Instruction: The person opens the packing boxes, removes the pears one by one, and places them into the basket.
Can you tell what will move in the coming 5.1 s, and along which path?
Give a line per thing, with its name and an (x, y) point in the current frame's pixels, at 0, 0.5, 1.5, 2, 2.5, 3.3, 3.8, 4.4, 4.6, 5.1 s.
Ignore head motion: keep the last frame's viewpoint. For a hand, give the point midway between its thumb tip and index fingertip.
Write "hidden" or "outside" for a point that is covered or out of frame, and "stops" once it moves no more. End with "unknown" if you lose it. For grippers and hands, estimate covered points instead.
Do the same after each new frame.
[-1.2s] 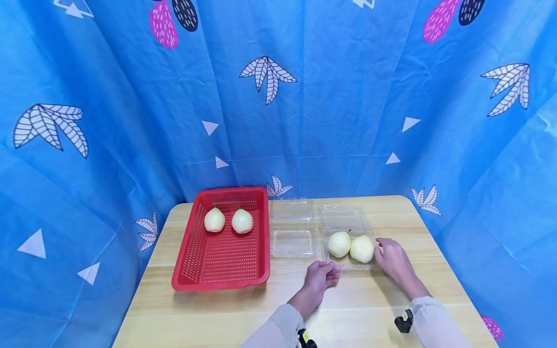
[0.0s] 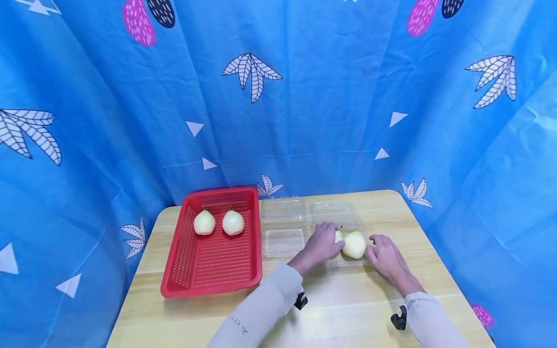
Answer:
pale yellow pear: (333, 241) (334, 240) (334, 241) (335, 232) (323, 224) (304, 213) (291, 210) (261, 213) (254, 212) (236, 215)
left hand: (338, 237) (331, 240) (331, 240) (334, 235) (322, 227) (302, 216) (290, 212) (260, 215) (252, 214) (235, 218)

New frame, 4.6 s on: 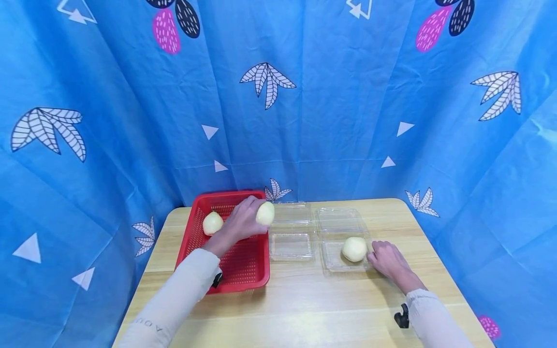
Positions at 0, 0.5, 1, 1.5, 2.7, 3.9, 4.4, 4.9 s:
pale yellow pear: (265, 214) (247, 216) (233, 220) (224, 227) (210, 245) (210, 247) stops
left hand: (263, 215) (246, 218) (232, 224) (222, 229) (211, 247) (212, 247) (214, 246) (220, 234)

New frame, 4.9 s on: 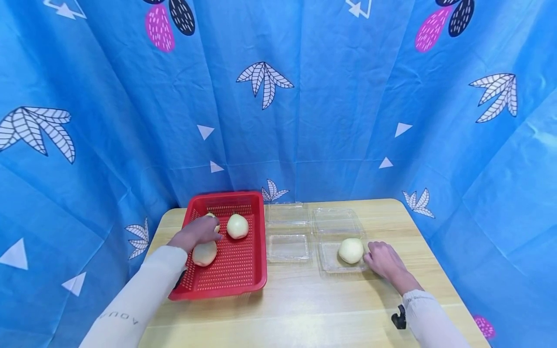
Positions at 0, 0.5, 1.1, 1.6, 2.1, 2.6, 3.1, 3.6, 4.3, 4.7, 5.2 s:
left hand: (217, 236) (233, 222) (256, 212) (288, 215) (310, 221) (324, 228) (336, 236) (346, 244) (355, 252) stops

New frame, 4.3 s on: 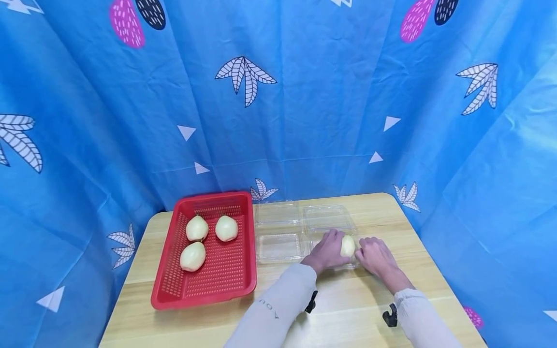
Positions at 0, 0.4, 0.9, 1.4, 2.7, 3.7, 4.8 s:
pale yellow pear: (345, 246) (346, 246) (345, 247) (345, 244) (324, 230) (295, 217) (258, 219)
left hand: (345, 249) (347, 250) (345, 250) (343, 247) (324, 232) (295, 220) (256, 223)

